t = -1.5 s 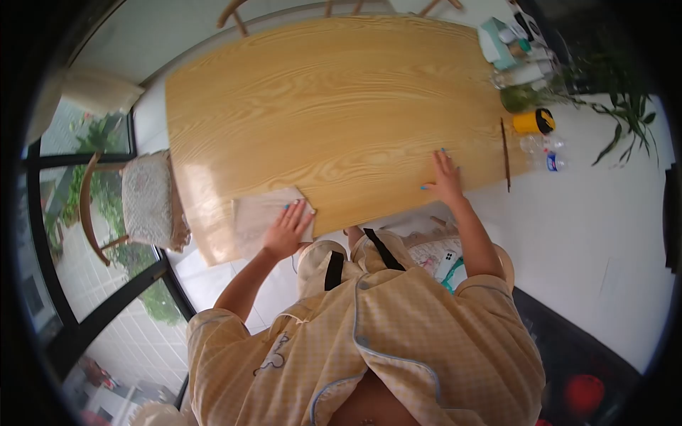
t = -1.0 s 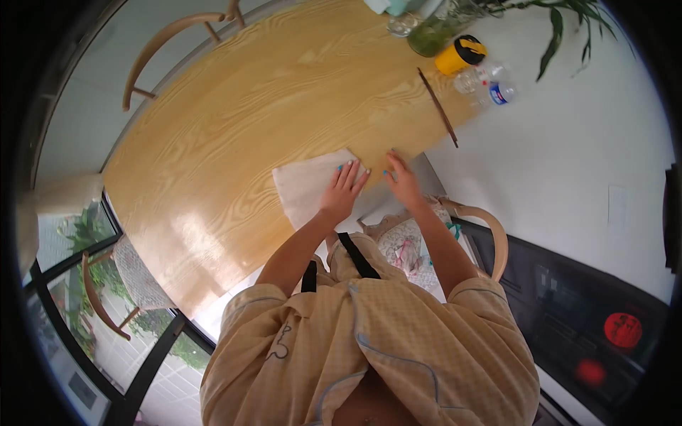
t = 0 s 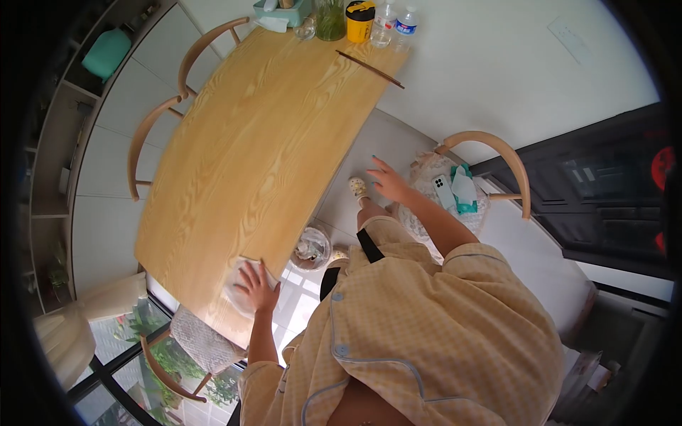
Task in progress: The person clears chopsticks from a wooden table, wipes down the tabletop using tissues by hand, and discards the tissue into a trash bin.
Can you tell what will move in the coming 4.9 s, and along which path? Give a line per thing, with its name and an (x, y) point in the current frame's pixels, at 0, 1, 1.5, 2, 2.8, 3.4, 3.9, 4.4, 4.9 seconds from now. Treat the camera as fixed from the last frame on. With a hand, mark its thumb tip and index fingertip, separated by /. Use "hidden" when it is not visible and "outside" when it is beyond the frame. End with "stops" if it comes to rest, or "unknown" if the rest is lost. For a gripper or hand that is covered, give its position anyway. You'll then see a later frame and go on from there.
white paper tissue: (245, 284) (355, 83) (360, 81) (358, 82) (330, 64) stops
pair of brown wooden chopsticks: (371, 68) (368, 70) (367, 65) (373, 77) (354, 79) hidden hidden hidden hidden
white paper tissue: (273, 23) (273, 23) (273, 23) (273, 23) (273, 23) (273, 23) (267, 26) (245, 66) (237, 76)
left hand: (279, 285)/(258, 262) (386, 93)/(376, 70) (385, 113)/(381, 89) (357, 101)/(349, 85) (295, 132)/(295, 125) (272, 131)/(257, 117) (279, 136)/(264, 121) unknown
right hand: (373, 184)/(366, 172) (401, 88)/(400, 92) (393, 75)/(393, 79) (405, 91)/(403, 91) (382, 85)/(387, 85) (290, 44)/(288, 43) (273, 32)/(276, 28) (250, 73)/(251, 75) (244, 67)/(242, 74)

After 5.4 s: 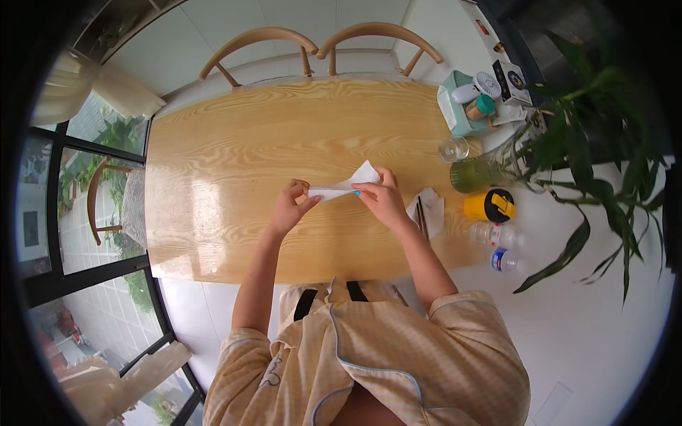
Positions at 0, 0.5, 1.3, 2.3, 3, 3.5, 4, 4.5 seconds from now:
white paper tissue: (346, 184) (370, 244) (394, 192) (401, 87) (290, 98) (413, 89) (426, 128) (349, 100)
left hand: (316, 195)/(309, 197) (306, 239)/(303, 239) (299, 186)/(291, 147) unknown
right hand: (366, 186)/(363, 181) (383, 240)/(395, 220) (365, 196)/(387, 174) (373, 91)/(393, 76) (272, 116)/(274, 97) (395, 88)/(408, 80) (410, 126)/(432, 122) (319, 113)/(334, 93)

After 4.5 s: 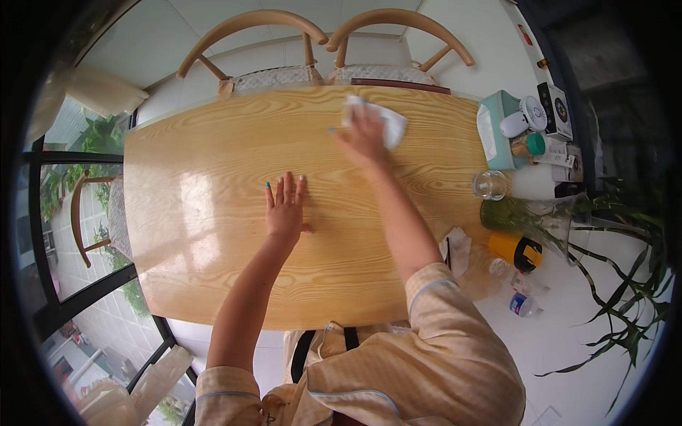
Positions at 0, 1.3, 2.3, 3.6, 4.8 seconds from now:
white paper tissue: (376, 121) (457, 177) (337, 223) (330, 245) (455, 219)
right hand: (334, 133)/(355, 105) (431, 178)/(455, 164) (317, 260)/(318, 225) (305, 282)/(312, 246) (420, 215)/(446, 200)

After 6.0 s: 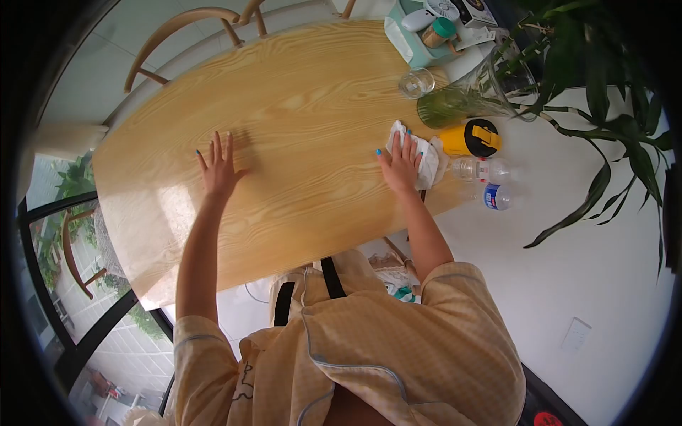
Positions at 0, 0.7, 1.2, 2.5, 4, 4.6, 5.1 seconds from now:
white paper tissue: (411, 154) (240, 236) (280, 204) (360, 185) (414, 189) (270, 263) (346, 241)
left hand: (244, 173)/(229, 133) (224, 262)/(215, 245) (240, 259)/(234, 243) (254, 265)/(251, 250) (242, 271)/(249, 251) stops
right hand: (378, 154)/(399, 134) (237, 277)/(228, 244) (274, 239)/(268, 207) (324, 204)/(344, 174) (381, 203)/(403, 178) (267, 304)/(253, 275) (348, 269)/(335, 250)

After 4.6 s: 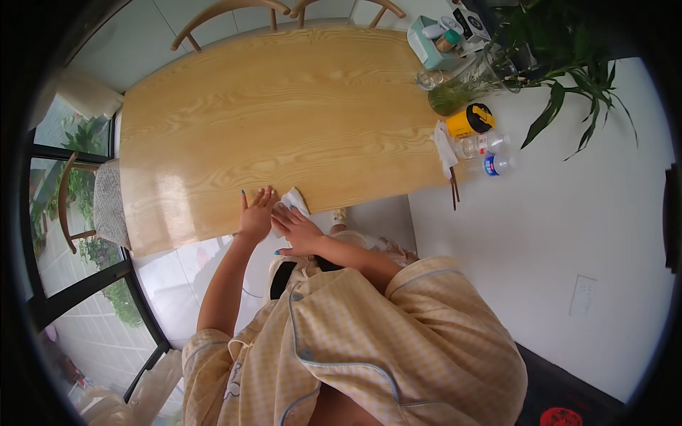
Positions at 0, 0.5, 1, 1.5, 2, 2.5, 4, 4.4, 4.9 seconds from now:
white paper tissue: (292, 206) (368, 192) (440, 170) (376, 187) (217, 223) hidden (285, 187) (170, 208) (244, 184)
left hand: (264, 212)/(273, 192) (260, 212)/(272, 193) (262, 215)/(273, 192) (225, 243)/(224, 218) (190, 279)/(180, 260) (192, 283)/(183, 268) (226, 260)/(218, 236) (228, 256)/(221, 234) (222, 250)/(216, 234)
right hand: (280, 251)/(272, 216) (366, 223)/(358, 198) (423, 190)/(428, 168) (371, 219)/(365, 186) (235, 248)/(211, 236) unknown

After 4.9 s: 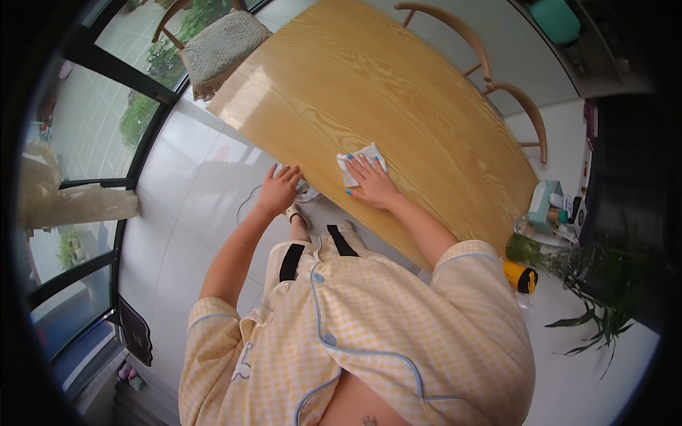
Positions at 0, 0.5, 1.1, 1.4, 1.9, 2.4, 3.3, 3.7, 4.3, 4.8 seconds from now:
white paper tissue: (361, 165) (435, 253) (411, 207) (319, 108) (359, 132) (474, 238) (309, 131) (386, 122) (484, 217) (373, 106)
left hand: (291, 189)/(300, 172) (303, 175)/(309, 151) (302, 183)/(309, 155) stops
right hand: (350, 192)/(349, 163) (422, 274)/(427, 250) (397, 232)/(400, 203) (304, 133)/(303, 107) (345, 156)/(348, 129) (456, 239)/(472, 229) (295, 156)/(293, 132) (370, 137)/(378, 116) (471, 203)/(485, 204) (343, 115)/(360, 95)

